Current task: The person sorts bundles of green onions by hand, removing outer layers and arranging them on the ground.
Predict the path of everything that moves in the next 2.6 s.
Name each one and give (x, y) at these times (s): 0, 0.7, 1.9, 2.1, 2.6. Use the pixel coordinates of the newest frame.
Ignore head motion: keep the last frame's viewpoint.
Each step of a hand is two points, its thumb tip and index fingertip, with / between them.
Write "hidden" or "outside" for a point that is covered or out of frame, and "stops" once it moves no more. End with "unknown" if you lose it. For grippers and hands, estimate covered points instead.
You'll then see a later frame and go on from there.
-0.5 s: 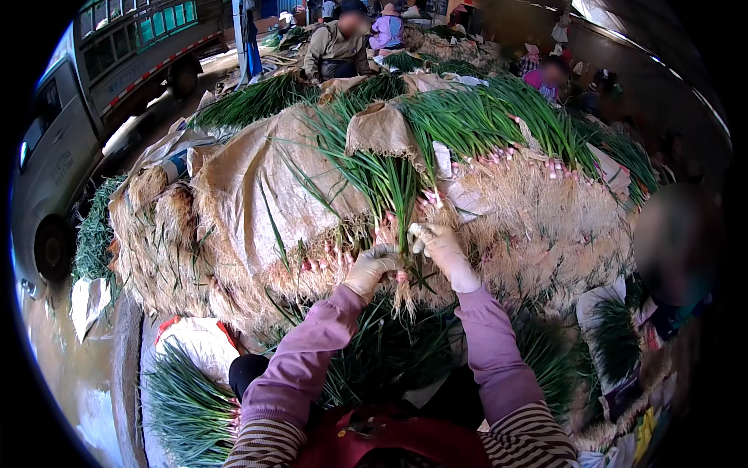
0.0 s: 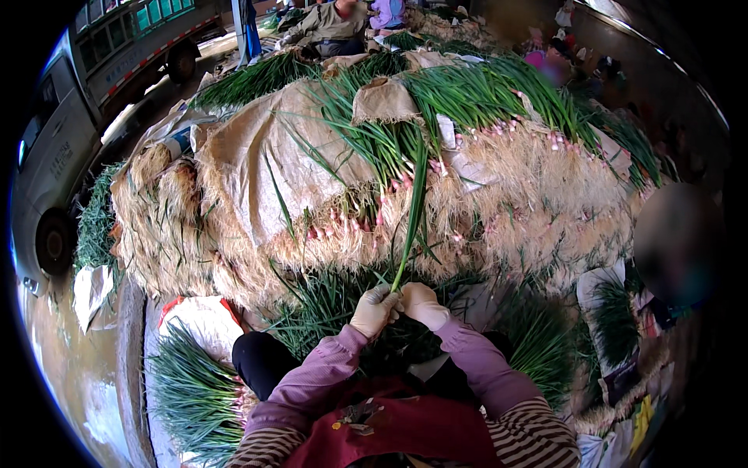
green onion stalk with long leaves: (413, 219) (402, 236) (565, 46) hidden hidden
left hand: (397, 298)/(402, 301) (373, 277)/(403, 286) (363, 255)/(365, 243) (345, 221)/(346, 210) (371, 177)/(374, 175)
right hand: (399, 297)/(404, 297) (398, 289)/(394, 292) (569, 94)/(578, 86) (448, 150)/(471, 124) (421, 173)/(422, 161)

